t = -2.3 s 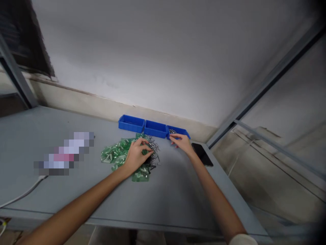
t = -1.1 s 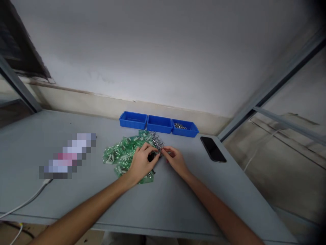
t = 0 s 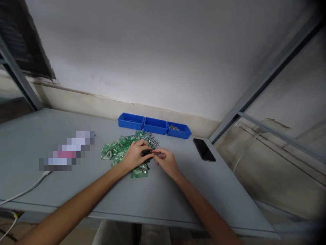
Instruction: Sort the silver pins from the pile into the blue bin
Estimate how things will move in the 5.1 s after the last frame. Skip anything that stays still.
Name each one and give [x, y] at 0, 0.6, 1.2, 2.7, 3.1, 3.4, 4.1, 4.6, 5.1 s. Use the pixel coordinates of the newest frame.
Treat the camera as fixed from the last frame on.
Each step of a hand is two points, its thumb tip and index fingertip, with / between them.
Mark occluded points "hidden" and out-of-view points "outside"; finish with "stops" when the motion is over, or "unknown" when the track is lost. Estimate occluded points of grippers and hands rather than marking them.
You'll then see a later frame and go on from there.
silver pin: [153, 153] [155, 148] [157, 149] [155, 153] [156, 148] [155, 152] [164, 145] [175, 129] hidden
left hand: [153, 154]/[153, 150] [154, 149]/[154, 148] [154, 148]/[155, 147] [154, 150]/[156, 149] [154, 150]/[155, 149] [154, 149]/[155, 149] [156, 149]/[157, 141] [152, 146]/[152, 141] [150, 145]/[149, 146]
right hand: [153, 154]/[152, 152] [158, 148]/[156, 147] [158, 150]/[158, 151] [154, 155]/[153, 157] [161, 149]/[159, 150] [154, 154]/[154, 156] [167, 143]/[166, 144] [175, 131]/[176, 127] [162, 154]/[162, 153]

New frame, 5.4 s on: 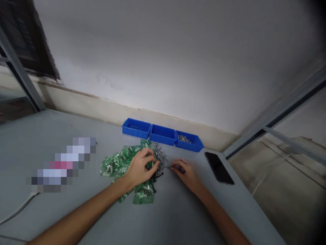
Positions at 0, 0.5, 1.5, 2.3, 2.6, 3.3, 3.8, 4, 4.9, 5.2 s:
silver pin: hidden hidden hidden hidden [167, 166] [165, 173] [164, 174] [166, 168] hidden hidden
left hand: [158, 162]/[157, 164] [165, 171]/[164, 165] [164, 169]/[165, 166] [161, 168]/[152, 167] [164, 176]/[160, 177] [169, 179]/[166, 178] [164, 170]/[164, 169] [163, 168]/[161, 167] [158, 164]/[152, 162] [160, 165]/[155, 164]
right hand: [174, 167]/[173, 168] [169, 166]/[167, 165] [169, 165]/[167, 165] [175, 157]/[174, 155] [171, 169]/[168, 165] [168, 172]/[165, 169] [162, 177]/[162, 177] [168, 168]/[166, 169] [170, 166]/[169, 158] [169, 166]/[167, 162]

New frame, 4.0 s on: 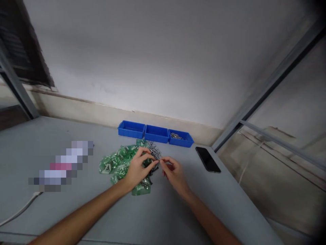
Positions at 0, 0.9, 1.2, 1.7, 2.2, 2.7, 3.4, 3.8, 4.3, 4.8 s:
left hand: [156, 161]/[155, 160] [153, 159]/[147, 158] [154, 159]/[149, 159] [149, 155]/[149, 160] [140, 146]/[146, 156] [152, 157]/[152, 164] [156, 161]/[156, 160] [157, 165]/[158, 163] stops
right hand: [161, 160]/[160, 162] [163, 161]/[162, 154] [163, 161]/[161, 158] [160, 163]/[158, 155] [163, 161]/[161, 156] [164, 161]/[161, 156] [162, 160]/[160, 157] [162, 161]/[160, 158] [162, 160]/[160, 159] [163, 159]/[160, 162]

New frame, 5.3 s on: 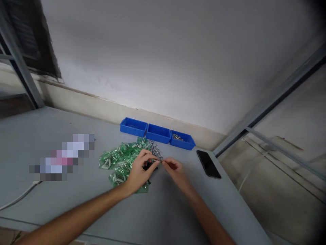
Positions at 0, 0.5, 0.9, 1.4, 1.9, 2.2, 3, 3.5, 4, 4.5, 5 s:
silver pin: [160, 161] [160, 159] [183, 138] hidden hidden hidden hidden hidden hidden hidden hidden
silver pin: hidden hidden hidden [162, 160] [164, 158] [159, 159] [161, 156] [180, 137] hidden hidden hidden
left hand: [157, 162]/[158, 161] [159, 164]/[158, 158] [153, 156]/[153, 156] [156, 160]/[153, 160] [158, 161]/[156, 163] [156, 158]/[154, 154] [158, 162]/[155, 155] [153, 156]/[154, 158] [154, 157]/[149, 159] [157, 160]/[154, 165] [161, 168]/[160, 165]
right hand: [161, 163]/[160, 166] [163, 159]/[161, 158] [184, 138]/[183, 136] [164, 163]/[164, 159] [166, 160]/[167, 160] [162, 162]/[161, 161] [164, 155]/[162, 155] [180, 139]/[179, 137] [161, 164]/[161, 160] [166, 161]/[166, 160] [165, 158]/[164, 161]

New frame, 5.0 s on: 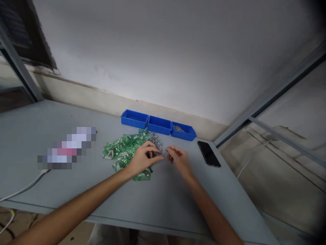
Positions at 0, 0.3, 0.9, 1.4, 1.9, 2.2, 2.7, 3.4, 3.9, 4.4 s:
silver pin: [165, 150] [163, 149] [164, 147] [184, 130] hidden hidden hidden hidden hidden hidden
silver pin: hidden hidden hidden hidden hidden hidden hidden [163, 147] [164, 147] [156, 152]
left hand: [163, 157]/[162, 154] [159, 149]/[159, 149] [159, 150]/[158, 146] [158, 150]/[156, 148] [156, 147]/[156, 147] [163, 157]/[160, 157] [162, 157]/[156, 160] [154, 146]/[154, 153] [157, 149]/[157, 150] [156, 146]/[154, 148]
right hand: [167, 148]/[166, 151] [165, 148]/[164, 151] [168, 146]/[167, 147] [186, 130]/[185, 128] [165, 149]/[165, 143] [164, 150]/[163, 144] [165, 149]/[165, 144] [165, 149]/[164, 147] [167, 149]/[167, 149] [156, 154]/[155, 154]

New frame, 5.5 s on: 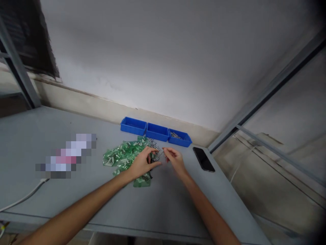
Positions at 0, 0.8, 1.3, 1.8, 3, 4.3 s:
silver pin: hidden [158, 149] [163, 149] [156, 158] hidden hidden
left hand: [159, 161]/[158, 152] [156, 154]/[154, 150] [158, 156]/[154, 156] [157, 154]/[156, 156] [155, 152]/[155, 152] [158, 155]/[156, 156]
right hand: [165, 149]/[162, 149] [161, 150]/[160, 150] [164, 151]/[163, 151] [156, 162]/[155, 162] [163, 160]/[163, 157] [157, 160]/[156, 162]

